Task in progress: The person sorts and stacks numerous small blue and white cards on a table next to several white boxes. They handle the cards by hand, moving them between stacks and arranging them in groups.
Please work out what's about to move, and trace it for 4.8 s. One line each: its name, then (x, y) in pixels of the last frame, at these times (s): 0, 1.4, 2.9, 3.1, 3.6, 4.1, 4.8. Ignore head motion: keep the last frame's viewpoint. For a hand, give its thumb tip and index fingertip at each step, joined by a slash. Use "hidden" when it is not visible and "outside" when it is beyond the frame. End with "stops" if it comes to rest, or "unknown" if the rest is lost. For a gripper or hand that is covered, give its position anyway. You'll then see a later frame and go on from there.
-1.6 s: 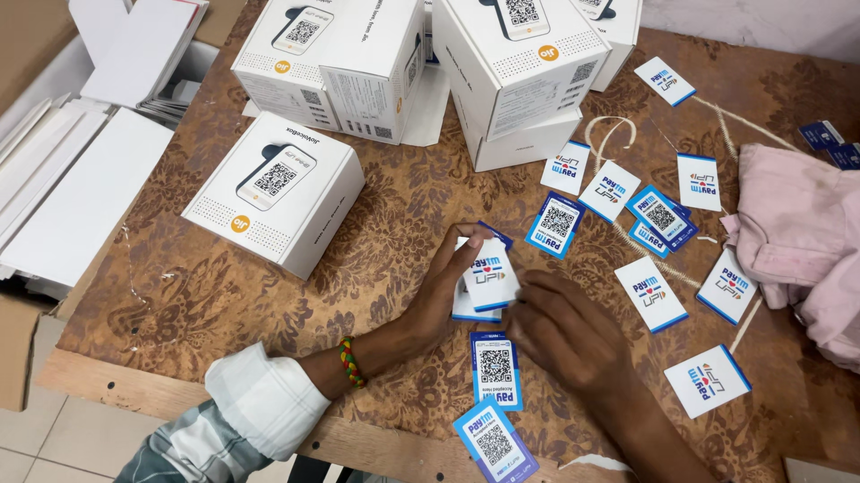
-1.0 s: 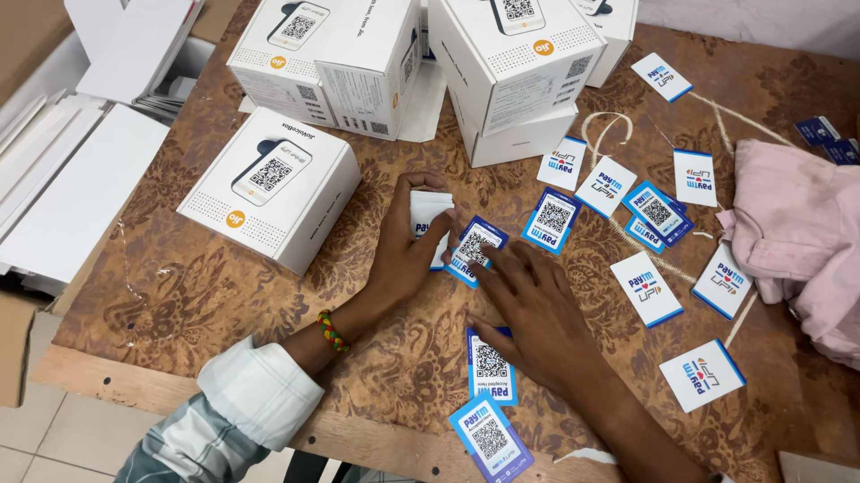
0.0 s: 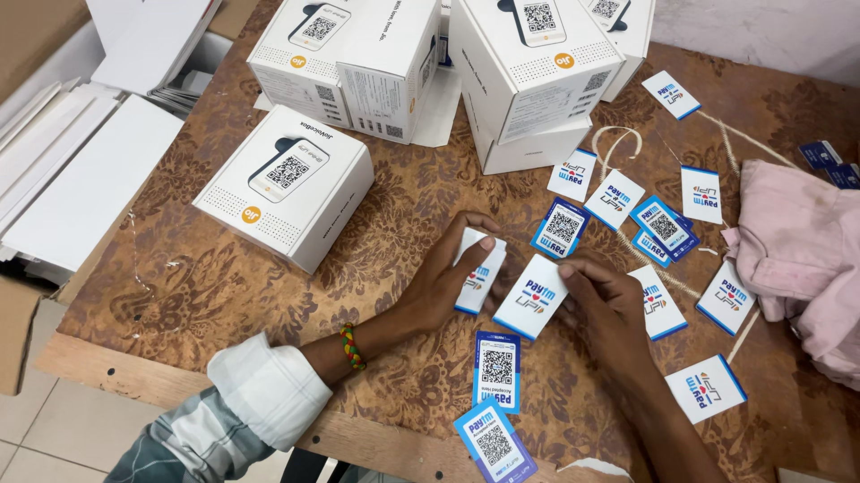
stack of blue and white Paytm cards: (477, 270) (482, 279) (467, 254) (488, 286) (482, 276) (481, 280) (505, 290)
blue and white Paytm QR card: (560, 228) (557, 285) hidden hidden hidden hidden hidden
blue and white Paytm QR card: (497, 372) (497, 372) (516, 280) (525, 297) hidden hidden hidden
blue and white Paytm QR card: (494, 444) (494, 444) (494, 444) (494, 444) (494, 444) (513, 371) hidden
left hand: (490, 242)/(497, 234) (497, 246)/(503, 241) (484, 226)/(486, 219) (503, 247)/(517, 251) (491, 249)/(492, 237) (484, 239)/(494, 243) (518, 301)/(526, 242)
right hand: (559, 271)/(545, 278) (587, 259)/(571, 260) (540, 310)/(528, 285) (551, 282)/(542, 276) (502, 379)/(511, 344) (531, 385)/(531, 347) (494, 341)/(520, 263)

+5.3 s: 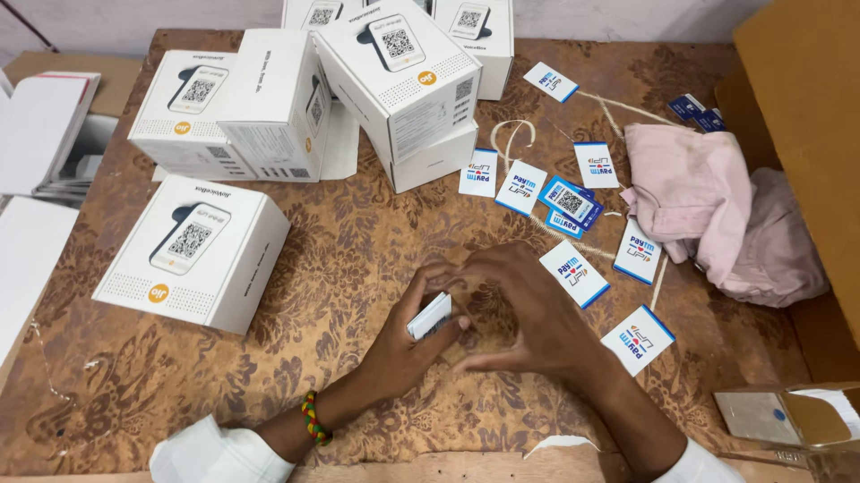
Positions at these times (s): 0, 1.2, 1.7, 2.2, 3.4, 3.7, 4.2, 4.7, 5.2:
stack of blue and white Paytm cards: (431, 317) (434, 322) (424, 341) (435, 329) (443, 328) (443, 325) (444, 321) (433, 323) (436, 323)
white Paytm UPI card: (637, 339) (637, 339) (637, 339) (637, 339) (516, 386) (531, 387) (450, 319) hidden hidden
white Paytm UPI card: (638, 251) (638, 251) (638, 251) (638, 251) (638, 251) (638, 251) (638, 251) (623, 235) (586, 233)
left hand: (464, 322)/(462, 274) (454, 303)/(456, 300) (421, 290)/(436, 270) (437, 286)/(451, 275) (454, 291)/(471, 296) (433, 279)/(466, 290) (452, 296)/(465, 300) stops
right hand: (460, 352)/(469, 263) (448, 318)/(455, 305) (428, 383)/(415, 296) (460, 369)/(459, 280) (560, 405)/(569, 330) (526, 417)/(533, 361) (462, 340)/(486, 320) (586, 238)/(624, 221) (569, 257)/(589, 206)

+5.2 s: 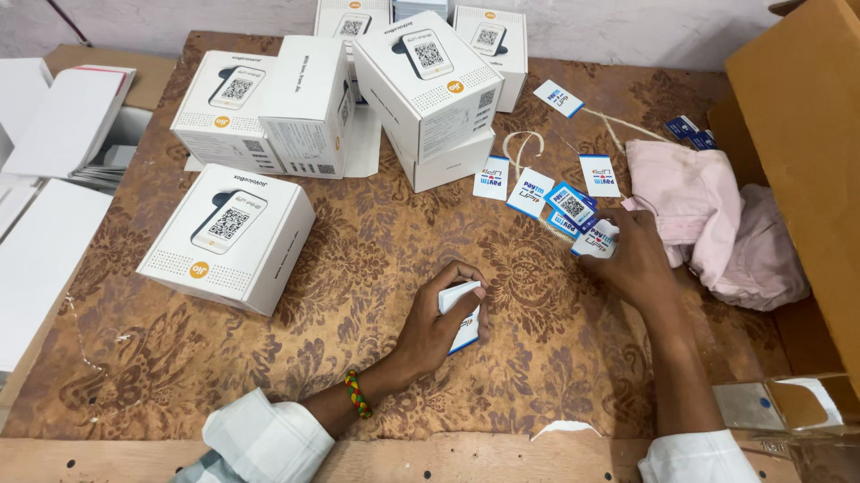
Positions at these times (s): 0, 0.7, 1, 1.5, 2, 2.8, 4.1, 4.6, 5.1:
white Paytm UPI card: (595, 239) (611, 236) (674, 221) (484, 311) hidden hidden hidden hidden hidden
blue and white Paytm QR card: (571, 205) (571, 205) (571, 205) (571, 205) (571, 205) (591, 214) hidden hidden hidden
blue and white Paytm QR card: (563, 224) (563, 224) (563, 224) (563, 224) (563, 224) (563, 224) (571, 237) (598, 235) (565, 256)
left hand: (483, 291)/(485, 293) (487, 293)/(487, 296) (487, 291)/(487, 295) (454, 268)/(480, 287) (502, 310)/(498, 293) (499, 309)/(499, 312) (482, 290)/(480, 282) (485, 291)/(481, 288) (478, 279)/(479, 287)
right hand: (580, 260)/(599, 213) (599, 264)/(624, 199) (734, 221)/(645, 195) (490, 359)/(495, 264) (499, 310)/(515, 238) (614, 217)/(609, 203) (554, 254)/(570, 210) (585, 247)/(601, 222) (583, 241)/(571, 230)

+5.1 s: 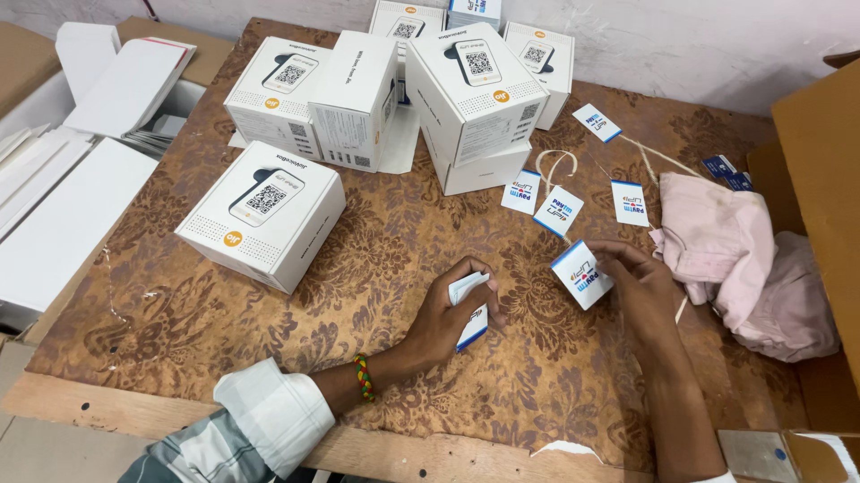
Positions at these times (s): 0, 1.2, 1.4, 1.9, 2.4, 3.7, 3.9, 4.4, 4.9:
stack of blue and white Paytm cards: (470, 309) (481, 319) (478, 331) (503, 372) (491, 346) (499, 347) (499, 342) (506, 341) (492, 339)
blue and white Paytm QR card: (582, 274) (502, 335) hidden hidden hidden hidden hidden hidden hidden
white Paytm UPI card: (558, 209) (558, 209) (558, 209) (563, 209) (565, 227) (568, 225) (561, 229) (577, 255) (577, 255)
white Paytm UPI card: (520, 190) (520, 190) (520, 190) (520, 190) (520, 190) (514, 194) (530, 185) (567, 204) (591, 218)
left hand: (495, 283)/(494, 291) (505, 303)/(509, 307) (517, 329)/(511, 303) (521, 392)/(532, 368) (523, 365)/(518, 354) (523, 366)/(520, 356) (521, 366)/(521, 352) (524, 362)/(525, 354) (517, 356)/(517, 348)
right hand: (602, 261)/(591, 248) (530, 339)/(528, 320) (500, 334)/(511, 285) (541, 273)/(568, 220) (514, 262)/(535, 213) (496, 243)/(503, 208) (525, 229)/(535, 210) (569, 224)/(586, 214) (608, 208)/(609, 177)

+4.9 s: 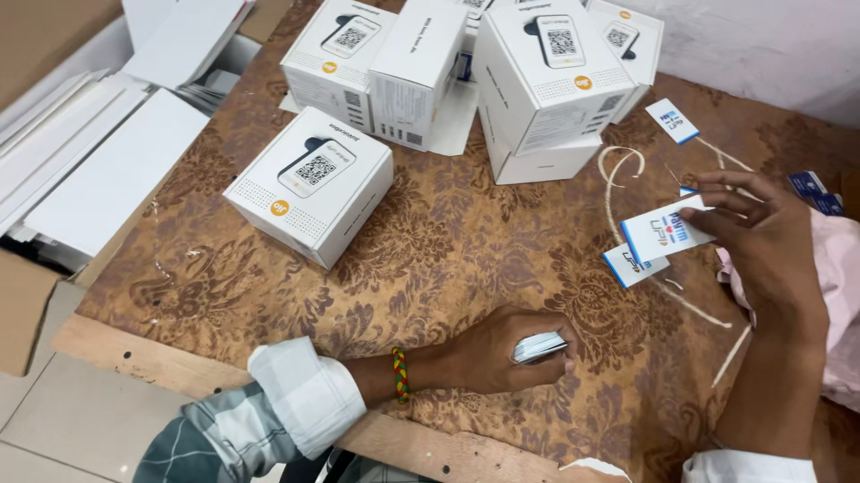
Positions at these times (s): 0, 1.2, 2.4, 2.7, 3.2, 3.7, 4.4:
stack of blue and white Paytm cards: (540, 347) (512, 327) (500, 310) (501, 316) (505, 320) (504, 314) (492, 306)
white Paytm UPI card: (634, 264) (621, 286) hidden hidden hidden hidden hidden
white Paytm UPI card: (668, 229) (625, 258) hidden hidden hidden hidden hidden
white Paytm UPI card: (688, 192) (688, 192) (698, 209) (675, 216) (646, 256) (503, 309) hidden
left hand: (567, 370)/(567, 361) (543, 296)/(545, 311) (524, 273)/(524, 279) (532, 288)/(538, 294) (516, 263)/(536, 296) (503, 252)/(529, 291) (490, 239)/(521, 269)
right hand: (686, 219)/(693, 185) (610, 292)/(645, 233) (673, 219)/(709, 194) (669, 239)/(695, 227) (677, 261)/(686, 216) (524, 291)/(525, 253) (495, 376)/(498, 287)

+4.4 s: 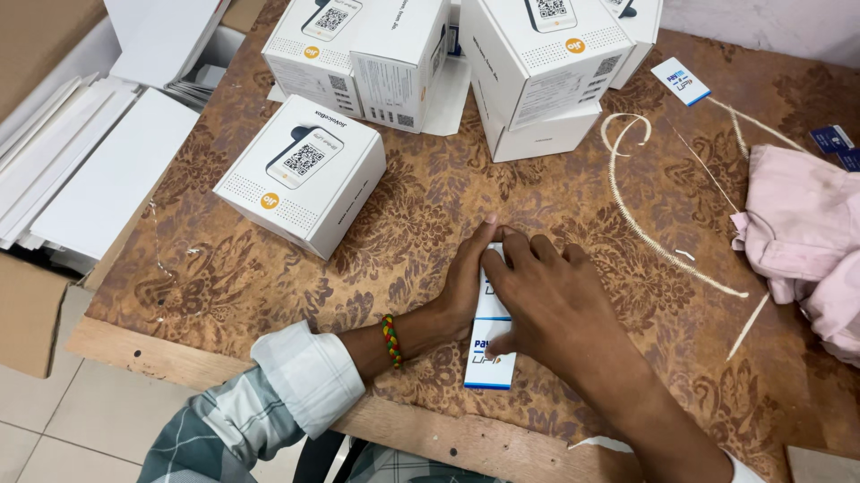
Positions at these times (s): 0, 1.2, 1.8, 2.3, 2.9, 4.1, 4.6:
stack of blue and white Paytm cards: (493, 284) (507, 288) (521, 300) (504, 260) (524, 287) (525, 296) (544, 288)
white Paytm UPI card: (680, 81) (680, 81) (662, 75) (613, 172) hidden hidden hidden
left hand: (488, 215)/(522, 245) (543, 266)/(538, 272) (551, 310)/(538, 310) (532, 246)/(540, 229) (565, 340)/(563, 270) (557, 364)/(563, 280) (559, 365)/(563, 240)
right hand: (500, 354)/(498, 264) (637, 133)/(667, 116) (657, 95)/(679, 73) (619, 187)/(611, 156) (522, 328)/(514, 247) (538, 307)/(532, 267) (525, 315)/(536, 275)

